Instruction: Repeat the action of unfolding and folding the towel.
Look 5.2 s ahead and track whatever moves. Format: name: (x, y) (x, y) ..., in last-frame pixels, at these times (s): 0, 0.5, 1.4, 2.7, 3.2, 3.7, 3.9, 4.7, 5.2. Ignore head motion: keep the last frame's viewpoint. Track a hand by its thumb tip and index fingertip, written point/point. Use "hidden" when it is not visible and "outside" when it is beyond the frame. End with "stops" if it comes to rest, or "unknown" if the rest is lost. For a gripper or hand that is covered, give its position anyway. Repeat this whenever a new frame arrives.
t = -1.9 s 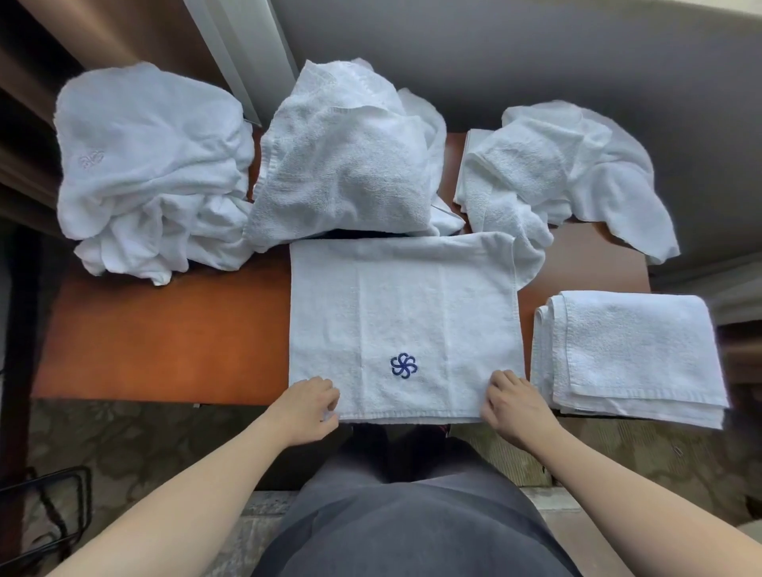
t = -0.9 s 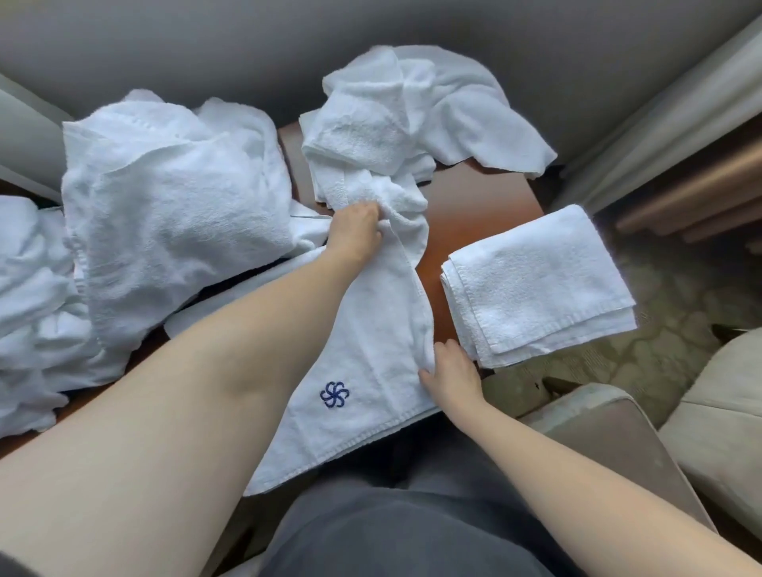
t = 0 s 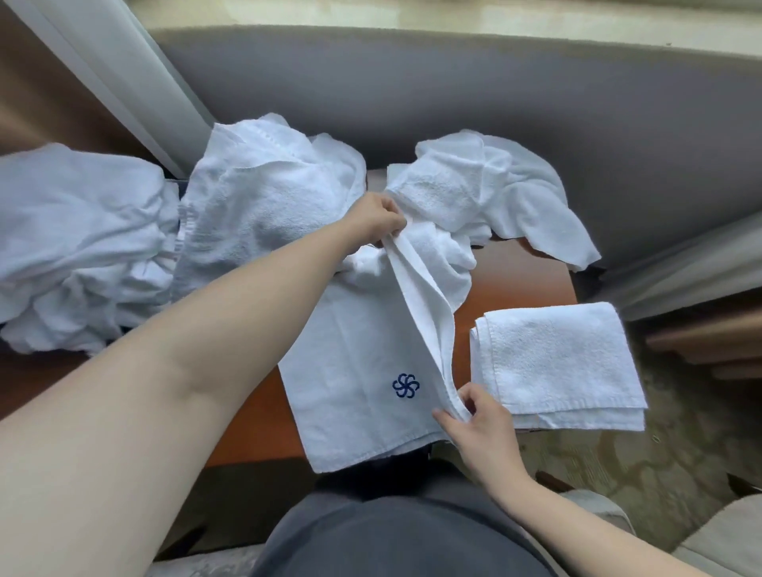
white towel with blue flower emblem: (375, 351) (339, 364) (347, 374) (340, 301) (334, 329) (345, 367) (346, 368) (358, 362) (443, 339)
left hand: (392, 228)/(398, 226) (272, 288)/(275, 283) (308, 376)/(307, 375) (259, 309)/(261, 284) (238, 308)/(240, 295) (288, 373)/(272, 362) (302, 364)/(276, 353) (305, 363)/(317, 359) (376, 343)/(408, 331)
right hand: (437, 413)/(460, 419) (339, 457)/(358, 455) (373, 360)/(375, 363) (394, 311)/(390, 273) (382, 277)/(381, 267) (396, 348)/(415, 349) (388, 359)/(397, 366) (391, 352)/(393, 349) (506, 317)/(477, 323)

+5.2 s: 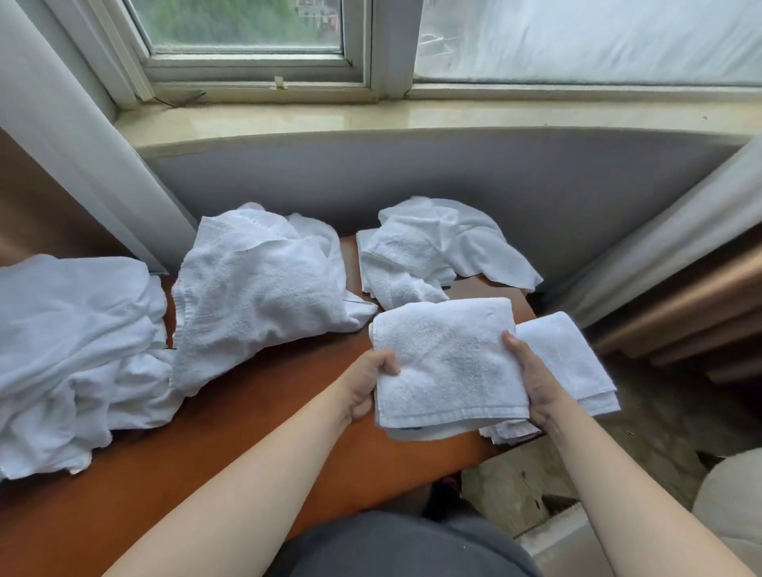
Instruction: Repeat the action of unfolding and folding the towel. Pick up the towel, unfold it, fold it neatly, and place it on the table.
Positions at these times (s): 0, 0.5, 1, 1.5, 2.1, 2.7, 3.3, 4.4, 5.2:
white towel with blue flower emblem: (449, 365) (561, 357) (561, 362) (551, 362) stops
white towel with purple flower emblem: (402, 256) (402, 256) (402, 256) (402, 256) (402, 256) (402, 256) (409, 263) (455, 265) (441, 282)
left hand: (399, 377)/(421, 363) (518, 374)/(509, 357) (529, 382)/(525, 333) (535, 402)/(510, 327) (467, 303)/(431, 280) (396, 258)/(377, 257) (387, 254)/(382, 268) (413, 228)/(434, 233) (433, 254)/(441, 260)
right hand: (498, 333)/(475, 345) (598, 323)/(595, 335) (594, 350)/(584, 309) (586, 390)/(569, 318) (523, 286)/(520, 273) (457, 238)/(462, 235) (443, 227)/(434, 231) (457, 223)/(481, 230) (428, 247)/(433, 267)

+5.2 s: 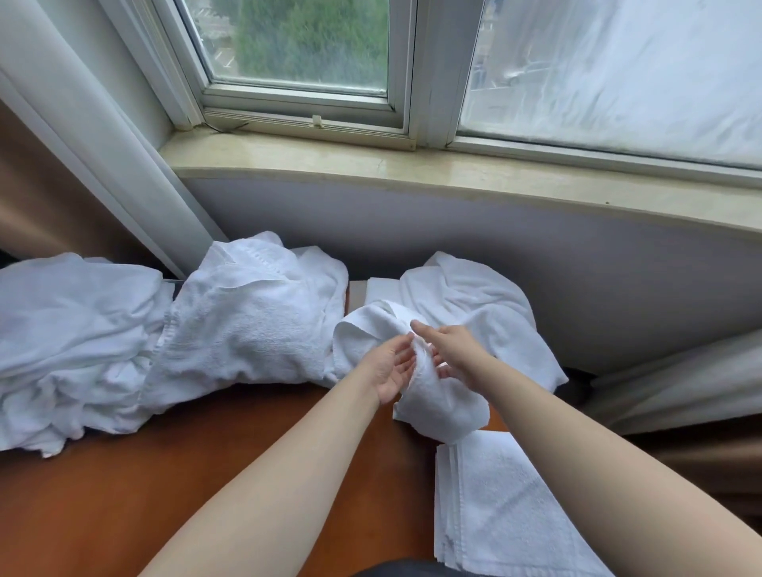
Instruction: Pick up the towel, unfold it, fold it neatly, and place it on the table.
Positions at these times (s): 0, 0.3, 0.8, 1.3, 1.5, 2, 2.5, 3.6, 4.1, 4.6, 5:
white towel with purple flower emblem: (423, 369) (420, 365) (427, 361) (406, 353) (384, 335) (399, 330) (369, 291) (265, 296) (243, 409) (270, 539) (294, 483)
left hand: (417, 336)/(427, 344) (418, 338)/(428, 339) (420, 328)/(424, 349) (289, 283)/(293, 313) (221, 256)/(223, 285) (248, 263)/(235, 249) (154, 204)/(145, 193) (95, 210)/(89, 184) (43, 358)/(22, 352) (133, 418)/(118, 411) (180, 388)/(180, 379)
right hand: (411, 329)/(416, 350) (434, 326)/(431, 331) (461, 320)/(447, 320) (500, 308)/(490, 306) (532, 284)/(530, 282) (564, 242)/(540, 242) (565, 188)/(551, 197) (462, 246)/(465, 219) (438, 367)/(440, 374) (425, 404)/(429, 406) (401, 382)/(413, 369)

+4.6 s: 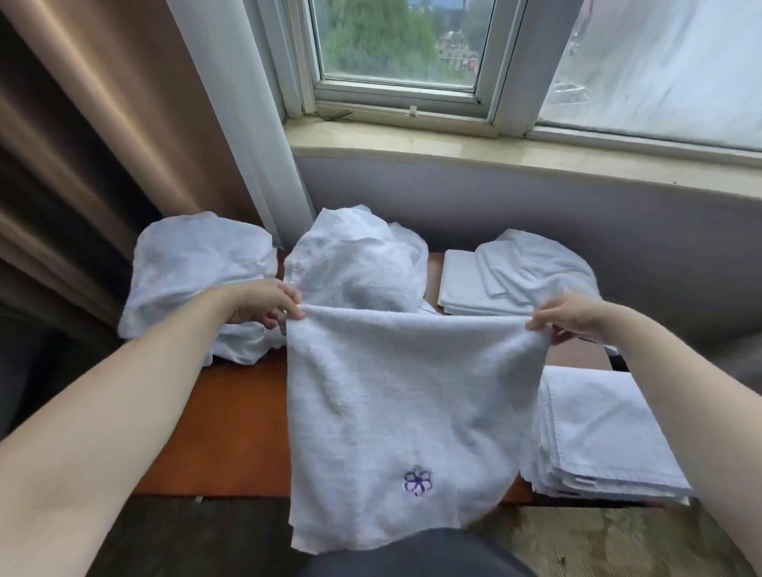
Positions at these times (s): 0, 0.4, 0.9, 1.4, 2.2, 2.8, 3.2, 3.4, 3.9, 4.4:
white towel with purple flower emblem: (411, 422) (405, 401) (401, 406) (386, 410) (387, 407) (393, 397) (393, 398) (392, 400) (393, 405) (395, 407)
left hand: (300, 323)/(292, 315) (310, 319)/(308, 313) (344, 433)/(351, 406) (333, 472)/(332, 453) (328, 484)/(332, 459) (324, 463)/(339, 441) (311, 433)/(314, 428) (304, 394)/(306, 391) (293, 455)/(300, 449) (309, 490)/(321, 489)
right hand: (531, 329)/(536, 330) (495, 324)/(503, 316) (447, 426)/(463, 410) (446, 469)/(467, 436) (460, 479)/(461, 457) (488, 488)/(477, 463) (469, 424)/(470, 420) (489, 383)/(489, 385) (495, 440)/(496, 441) (510, 504)/(484, 495)

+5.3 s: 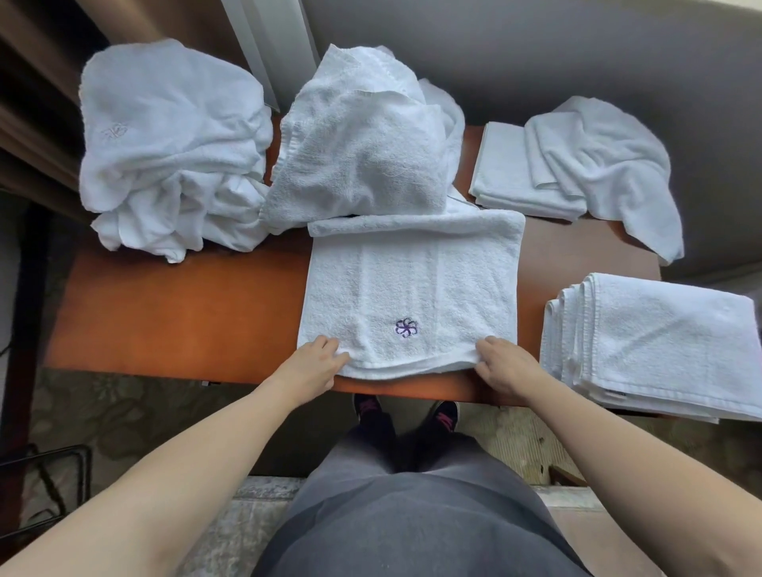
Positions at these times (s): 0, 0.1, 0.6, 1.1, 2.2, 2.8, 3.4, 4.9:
white towel with purple flower emblem: (411, 294) (411, 293) (413, 285) (414, 294) (416, 295) (432, 198) outside (419, 317)
left hand: (318, 379)/(329, 366) (321, 372)/(338, 356) (311, 347)/(327, 345) (318, 339)/(328, 343) (314, 362)/(308, 360) (301, 159)/(293, 151) outside (353, 319)/(350, 291)
right hand: (479, 361)/(485, 362) (482, 350)/(489, 357) (493, 339)/(497, 345) (486, 329)/(511, 333) (507, 346)/(534, 352) (589, 169)/(593, 174) outside (488, 317)/(493, 308)

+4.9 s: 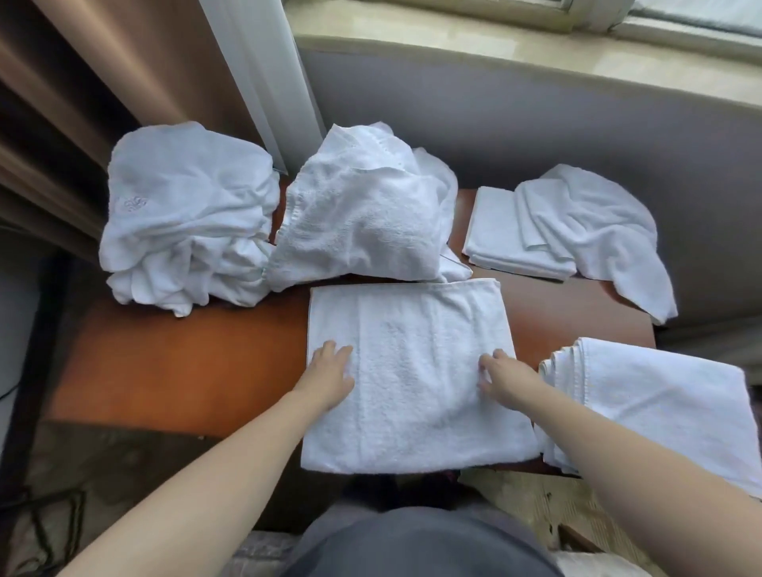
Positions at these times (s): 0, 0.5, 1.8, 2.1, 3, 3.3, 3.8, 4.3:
white towel with purple flower emblem: (413, 376) (402, 378) (463, 372) (477, 365) (413, 363) (402, 365) (406, 369) (407, 370)
left hand: (348, 377)/(346, 347) (318, 363)/(329, 340) (517, 279)/(510, 280) (531, 265)/(535, 272) (383, 277)/(384, 260) (366, 283)/(370, 268) (396, 355)/(350, 347) (375, 348)/(363, 348)
right hand: (481, 377)/(486, 367) (493, 402)/(493, 382) (514, 444)/(541, 458) (546, 444)/(568, 452) (397, 461)/(408, 457) (349, 446)/(370, 443) (451, 356)/(466, 358) (451, 364)/(442, 369)

